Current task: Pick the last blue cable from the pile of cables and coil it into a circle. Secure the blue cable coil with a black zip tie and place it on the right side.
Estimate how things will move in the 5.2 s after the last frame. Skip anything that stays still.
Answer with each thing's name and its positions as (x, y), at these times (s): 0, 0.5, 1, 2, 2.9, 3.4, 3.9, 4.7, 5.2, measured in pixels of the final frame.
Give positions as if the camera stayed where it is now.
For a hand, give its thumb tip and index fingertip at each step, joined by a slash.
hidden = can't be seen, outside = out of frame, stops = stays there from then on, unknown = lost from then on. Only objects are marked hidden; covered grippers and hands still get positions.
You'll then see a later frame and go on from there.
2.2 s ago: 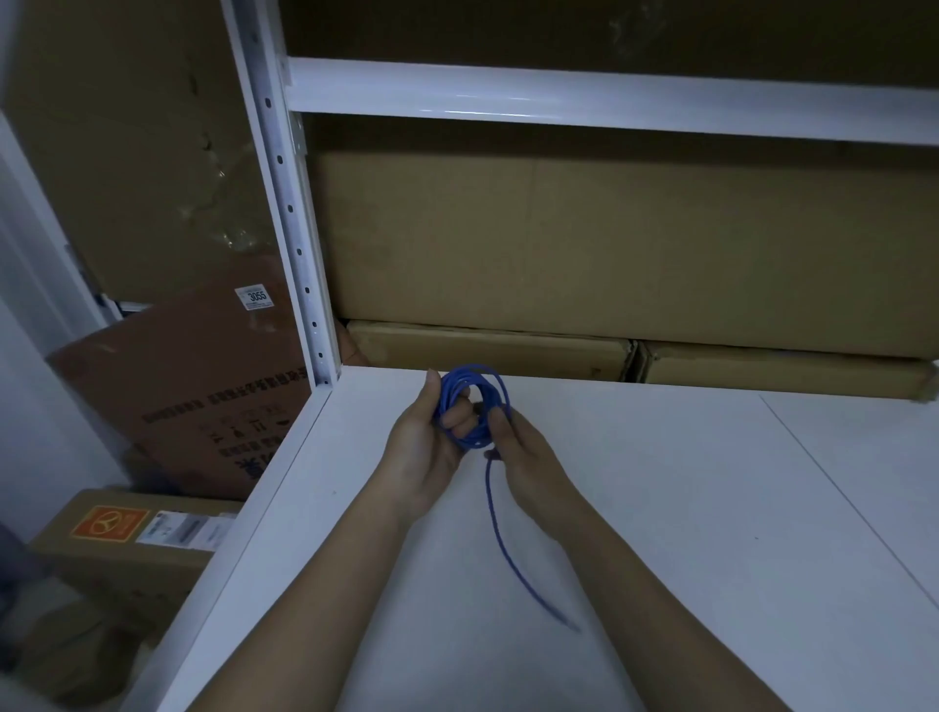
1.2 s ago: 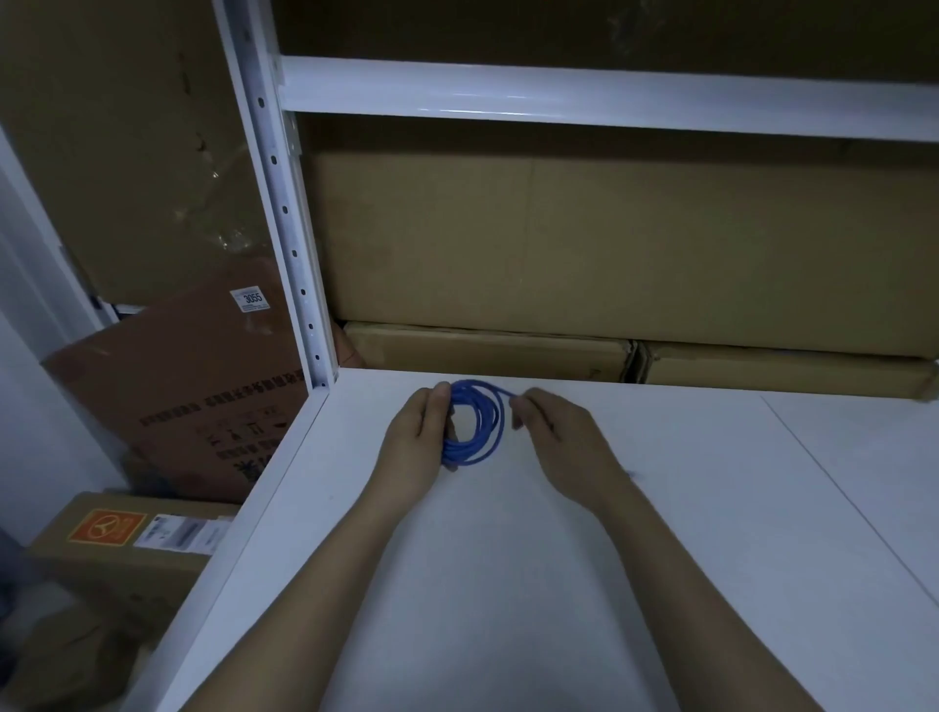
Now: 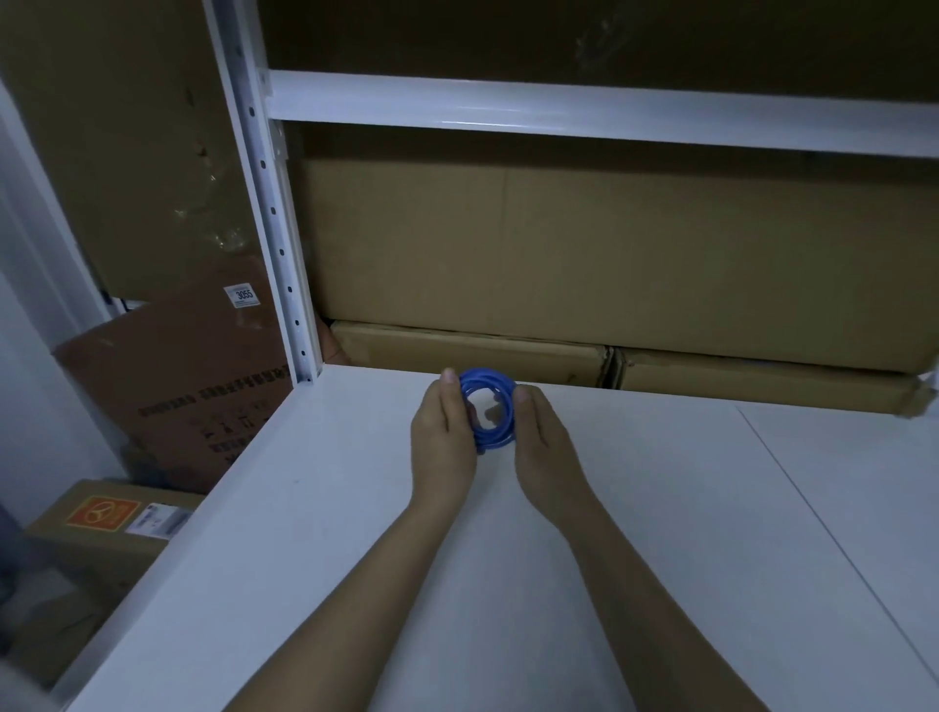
blue cable coil: (487, 410) (512, 463) (474, 450) (905, 710) outside outside outside outside outside
left hand: (447, 371)/(473, 409) (505, 389)/(503, 423) (433, 389)/(460, 449) (901, 667)/(883, 693) outside outside outside outside outside
right hand: (516, 388)/(492, 406) (505, 419)/(505, 433) (481, 419)/(476, 417) outside/(914, 694) outside outside outside outside outside

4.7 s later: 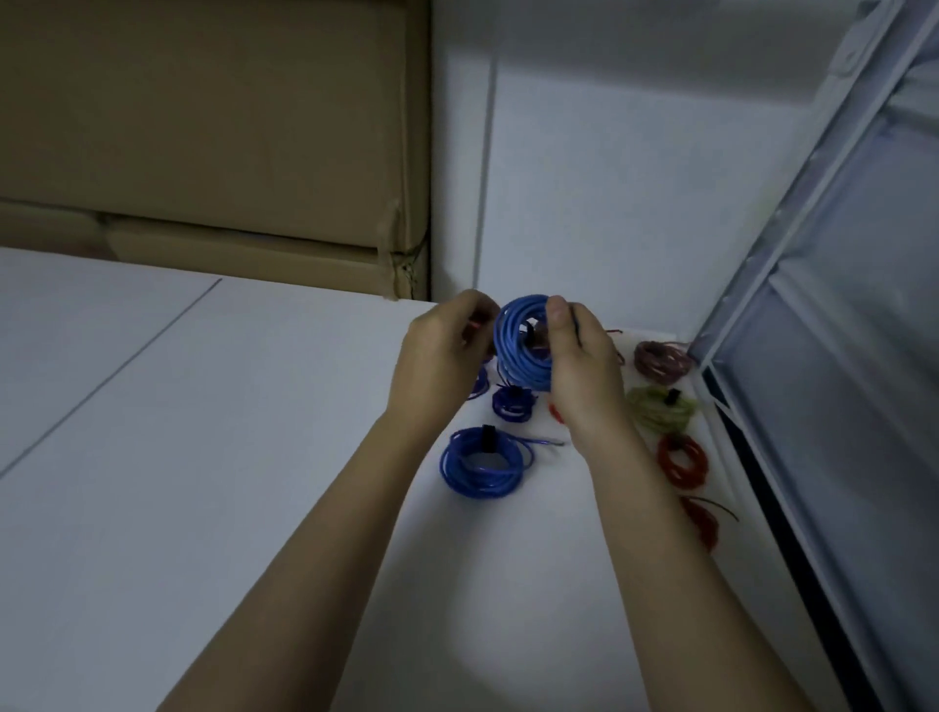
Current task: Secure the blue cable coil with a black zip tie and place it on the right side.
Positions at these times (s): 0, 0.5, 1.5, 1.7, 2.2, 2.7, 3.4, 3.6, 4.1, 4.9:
blue cable coil: (528, 342) (483, 334) (475, 347) (467, 367) (447, 369) (472, 351) (466, 361) (471, 366) (463, 358) (447, 351)
black strap tie: (475, 329) (451, 351) (430, 325) (422, 329) (414, 320) (435, 306) (469, 336) (472, 343) (486, 318) (476, 309)
left hand: (491, 320)/(494, 317) (449, 317)/(450, 328) (413, 290)/(414, 301) (406, 288)/(408, 298) (392, 284)/(411, 305) (455, 303)/(472, 321) (457, 323)/(472, 304) (460, 329)/(480, 311) (456, 317)/(476, 309) (436, 308)/(457, 293)
right hand: (553, 294)/(527, 317) (503, 297)/(470, 309) (485, 301)/(453, 322) (465, 318)/(442, 343) (451, 325)/(444, 347) (485, 305)/(476, 329) (474, 346)/(464, 325) (464, 356)/(483, 316) (473, 317)/(463, 309) (460, 320)/(440, 313)

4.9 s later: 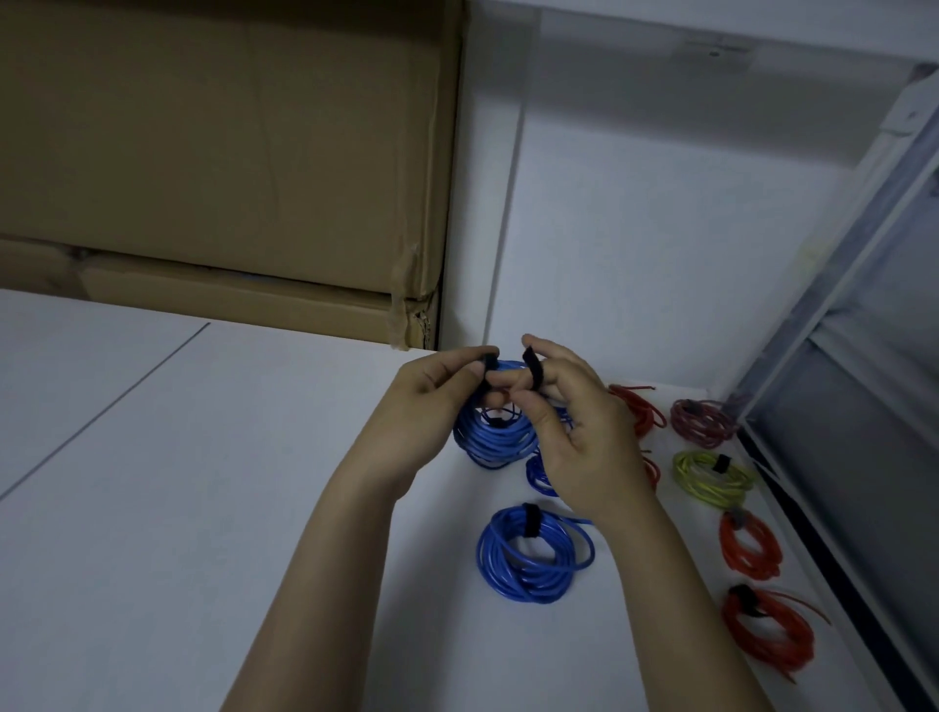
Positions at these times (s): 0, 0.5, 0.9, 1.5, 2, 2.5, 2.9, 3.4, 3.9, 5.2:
blue cable coil: (494, 420) (502, 418) (509, 428) (550, 454) (555, 446) (542, 431) (538, 427) (552, 421) (546, 447) (652, 586)
black strap tie: (528, 370) (545, 368) (534, 380) (576, 378) (570, 405) (545, 371) (540, 377) (552, 379) (543, 390) hidden
left hand: (476, 366)/(500, 350) (481, 381)/(495, 357) (498, 384)/(503, 376) (549, 419)/(546, 386) (549, 402)/(577, 377) (528, 375)/(556, 367) (525, 371)/(541, 377) (544, 412)/(551, 374) (546, 386)/(541, 353) (659, 515)/(633, 487)
right hand: (515, 384)/(497, 378) (524, 385)/(515, 383) (509, 396)/(502, 384) (556, 361)/(557, 371) (567, 368)/(572, 338) (532, 379)/(532, 362) (533, 393)/(520, 373) (556, 388)/(541, 370) (551, 401)/(524, 393) (718, 543)/(697, 549)

